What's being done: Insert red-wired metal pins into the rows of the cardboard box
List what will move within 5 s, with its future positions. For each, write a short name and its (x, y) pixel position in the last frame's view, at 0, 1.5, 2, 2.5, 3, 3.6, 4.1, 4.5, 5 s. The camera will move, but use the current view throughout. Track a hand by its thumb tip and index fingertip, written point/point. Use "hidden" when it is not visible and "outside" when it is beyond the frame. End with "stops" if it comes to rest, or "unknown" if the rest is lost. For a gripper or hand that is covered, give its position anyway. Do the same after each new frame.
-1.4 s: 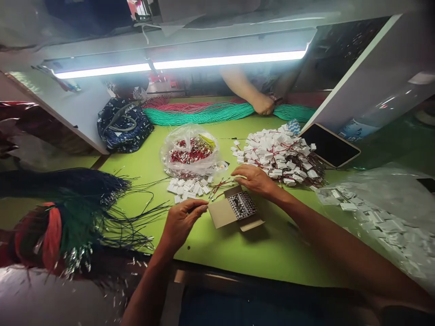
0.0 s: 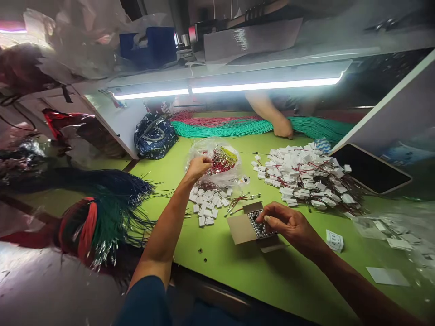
short red wire with metal ends: (212, 163) (236, 209) (239, 216) (236, 218) (236, 205) (251, 193) hidden hidden hidden
short red wire with metal ends: hidden hidden hidden hidden hidden hidden hidden (213, 161) (195, 151)
left hand: (211, 165)/(213, 165) (239, 210)/(233, 212) (240, 214)/(236, 214) (241, 220)/(235, 220) (233, 211)/(225, 195) (209, 197)/(208, 191) (213, 171)/(212, 170) (212, 162)/(212, 161) (195, 145)/(191, 143)
right hand: (265, 216)/(261, 220) (247, 219)/(249, 220) (252, 218)/(253, 219) (247, 224)/(249, 226) (256, 207)/(255, 208) (258, 192)/(255, 196) (259, 219)/(259, 223) stops

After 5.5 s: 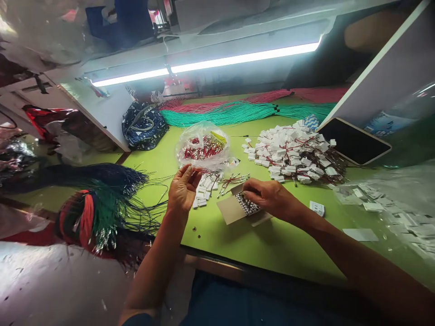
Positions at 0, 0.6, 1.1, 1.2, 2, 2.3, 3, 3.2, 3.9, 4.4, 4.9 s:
short red wire with metal ends: (195, 169) (194, 164) (214, 178) (214, 178) (234, 189) (234, 193) (236, 195) (236, 196) (239, 184) (240, 176) hidden
left hand: (192, 167)/(188, 167) (194, 162)/(192, 159) (202, 170)/(195, 168) (206, 171)/(197, 168) (232, 195)/(235, 190) (233, 199)/(240, 192) (234, 199)/(238, 196) (233, 201)/(237, 198) (231, 197)/(232, 183) (195, 177)/(197, 181) (208, 172)/(209, 175)
right hand: (245, 193)/(243, 195) (248, 189)/(246, 189) (236, 190)/(234, 190) (233, 192)/(230, 194) (248, 188)/(247, 187) (241, 194)/(241, 193) (243, 196)/(240, 199) (243, 199)/(240, 203) (248, 185)/(247, 185) (248, 172)/(248, 172) (258, 198)/(260, 203)

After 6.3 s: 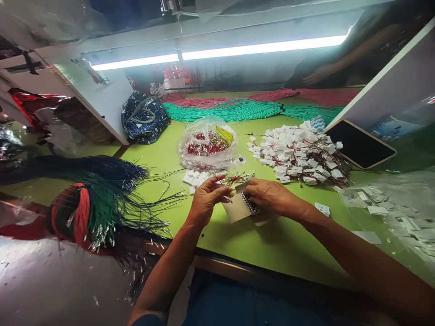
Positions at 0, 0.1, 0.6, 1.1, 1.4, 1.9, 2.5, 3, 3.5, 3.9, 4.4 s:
short red wire with metal ends: (224, 186) (223, 187) (232, 192) (236, 194) (237, 190) (238, 193) (239, 196) (241, 195) (246, 179) hidden hidden
left hand: (230, 188)/(225, 177) (229, 189)/(225, 177) (233, 195)/(233, 186) (238, 197)/(238, 200) (232, 193)/(239, 187) (237, 198)/(243, 195) (230, 202)/(241, 203) (236, 201)/(245, 195) (211, 184)/(215, 181) (201, 153)/(203, 154) (210, 152)/(209, 154)
right hand: (251, 195)/(249, 199) (249, 196)/(247, 201) (256, 188)/(253, 191) (245, 198)/(239, 192) (245, 191)/(242, 192) (245, 190)/(242, 193) (245, 196)/(240, 198) (248, 193)/(244, 196) (252, 181)/(252, 184) (248, 201)/(251, 206) (250, 205)/(253, 209)

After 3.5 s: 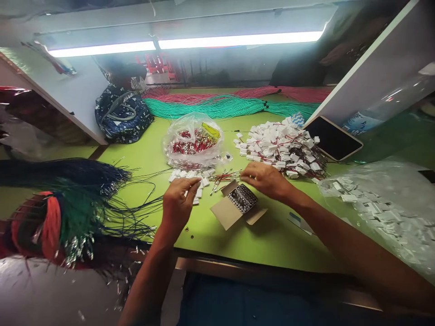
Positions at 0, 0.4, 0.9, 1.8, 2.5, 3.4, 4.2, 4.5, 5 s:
small open cardboard box: (239, 204) (231, 207) stops
short red wire with metal ends: hidden hidden (194, 147) (193, 177) (201, 186) (216, 188) (216, 190) (217, 192) (219, 194)
left hand: (198, 184)/(202, 180) (187, 151)/(190, 153) (196, 150)/(196, 152) (194, 169)/(191, 167) (208, 188)/(203, 177) (216, 191)/(217, 192) (217, 195)/(220, 192) stops
right hand: (239, 178)/(239, 181) (236, 198)/(239, 202) (238, 202)/(241, 206) (238, 198)/(237, 201) (242, 195)/(241, 198) (227, 183)/(223, 185) (226, 188)/(222, 191) (226, 189)/(223, 194) (222, 194)/(220, 197)

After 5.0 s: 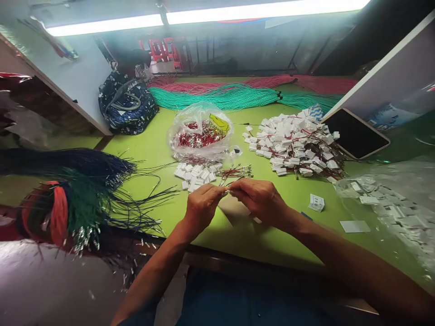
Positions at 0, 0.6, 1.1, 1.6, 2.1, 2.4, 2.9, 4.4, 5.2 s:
short red wire with metal ends: (227, 190) (240, 169) hidden hidden hidden hidden hidden hidden hidden
short red wire with metal ends: hidden hidden (199, 176) (205, 184) (209, 186) (210, 186) (216, 191) stops
left hand: (224, 193)/(228, 191) (217, 185)/(220, 179) (205, 172)/(199, 174) (208, 173)/(202, 178) (221, 185)/(219, 183) (222, 185)/(222, 183) (229, 196)/(231, 178) (225, 187)/(221, 185) (226, 191)/(221, 189)
right hand: (231, 191)/(228, 193) (250, 167)/(249, 169) (248, 199)/(250, 204) (235, 196)/(234, 193) (237, 186)/(235, 185) (247, 194)/(249, 198) (243, 191)/(243, 195) (239, 189)/(237, 191) (233, 191)/(236, 194)

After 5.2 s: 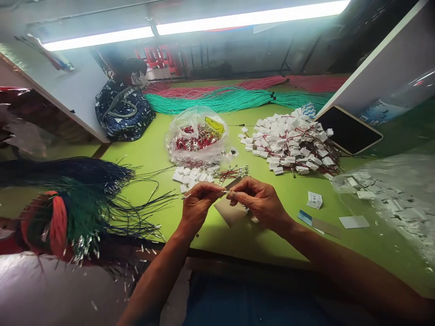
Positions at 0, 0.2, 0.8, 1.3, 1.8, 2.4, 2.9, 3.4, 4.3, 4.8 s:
small open cardboard box: (235, 206) (235, 206) (235, 206) (235, 206) (238, 203) (242, 200) (244, 201) (243, 202) (245, 206) (245, 206)
short red wire with metal ends: (210, 191) (218, 189) (218, 186) (232, 171) hidden hidden hidden hidden hidden hidden
short red wire with metal ends: hidden hidden hidden hidden hidden (194, 136) (192, 123) (190, 100) (236, 180) (230, 185)
left hand: (223, 193)/(217, 191) (222, 190)/(216, 184) (219, 189)/(213, 177) (189, 173)/(183, 164) (189, 149)/(192, 149) (196, 142)/(194, 142) unknown
right hand: (229, 192)/(233, 196) (229, 194)/(230, 195) (222, 191)/(224, 195) (244, 165)/(240, 168) (245, 197)/(246, 201) (241, 202)/(243, 200) (245, 197)/(243, 197) (249, 194)/(244, 194) (248, 180)/(245, 178) (239, 185)/(234, 186)

